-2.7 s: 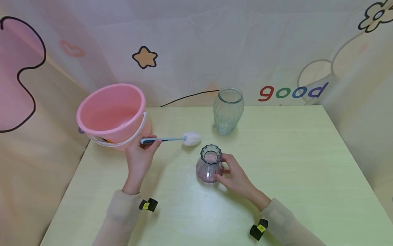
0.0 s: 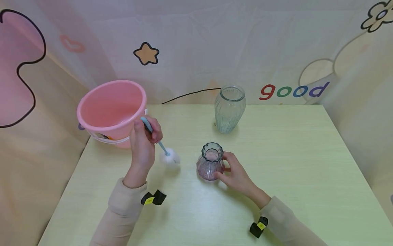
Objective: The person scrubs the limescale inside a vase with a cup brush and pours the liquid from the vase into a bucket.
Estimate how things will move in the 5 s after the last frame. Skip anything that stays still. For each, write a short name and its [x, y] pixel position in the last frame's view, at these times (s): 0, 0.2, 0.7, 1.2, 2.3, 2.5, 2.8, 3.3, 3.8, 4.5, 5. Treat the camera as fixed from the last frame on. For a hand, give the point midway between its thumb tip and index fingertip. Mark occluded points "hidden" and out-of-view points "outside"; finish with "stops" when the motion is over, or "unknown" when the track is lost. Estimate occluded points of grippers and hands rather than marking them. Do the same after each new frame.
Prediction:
blue-handled cup brush with white sponge head: [161, 143] [161, 143] [168, 134] [179, 123] [208, 131] [210, 130] [212, 129] [213, 128] [215, 132] stops
left hand: [152, 125] [150, 125] [156, 116] [168, 100] [206, 104] [210, 103] [216, 100] [218, 99] [220, 104] [216, 103] [216, 106]

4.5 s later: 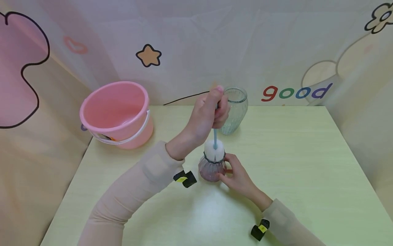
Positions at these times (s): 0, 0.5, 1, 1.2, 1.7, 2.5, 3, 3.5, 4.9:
blue-handled cup brush with white sponge head: [216, 133] [215, 135] [216, 136] [214, 135] [218, 139] [217, 141] [217, 143] stops
left hand: [219, 105] [218, 107] [219, 109] [218, 108] [222, 112] [223, 116] [222, 117] [222, 118] [221, 123]

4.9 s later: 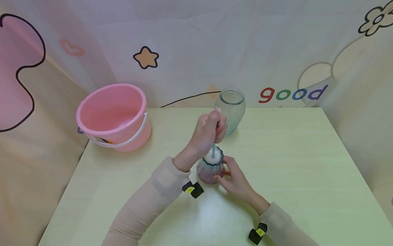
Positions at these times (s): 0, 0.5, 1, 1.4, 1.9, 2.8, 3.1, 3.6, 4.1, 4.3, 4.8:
blue-handled cup brush with white sponge head: [214, 147] [215, 156] [214, 157] [215, 159] [213, 152] [214, 156] [215, 157] [214, 154] [213, 152] [214, 155] [216, 159]
left hand: [218, 124] [217, 137] [216, 138] [218, 139] [219, 129] [218, 133] [218, 135] [219, 131] [218, 129] [218, 132] [220, 138]

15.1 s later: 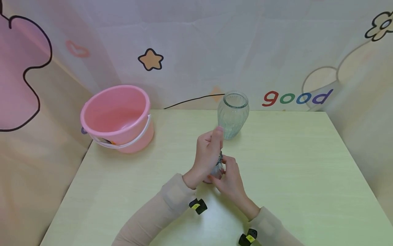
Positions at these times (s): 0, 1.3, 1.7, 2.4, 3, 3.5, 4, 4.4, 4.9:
blue-handled cup brush with white sponge head: [216, 161] [214, 154] [214, 157] [217, 162] [214, 151] [216, 160] [216, 160] [215, 155] [215, 150]
left hand: [219, 138] [216, 131] [218, 134] [222, 139] [217, 127] [220, 134] [222, 135] [219, 131] [219, 127]

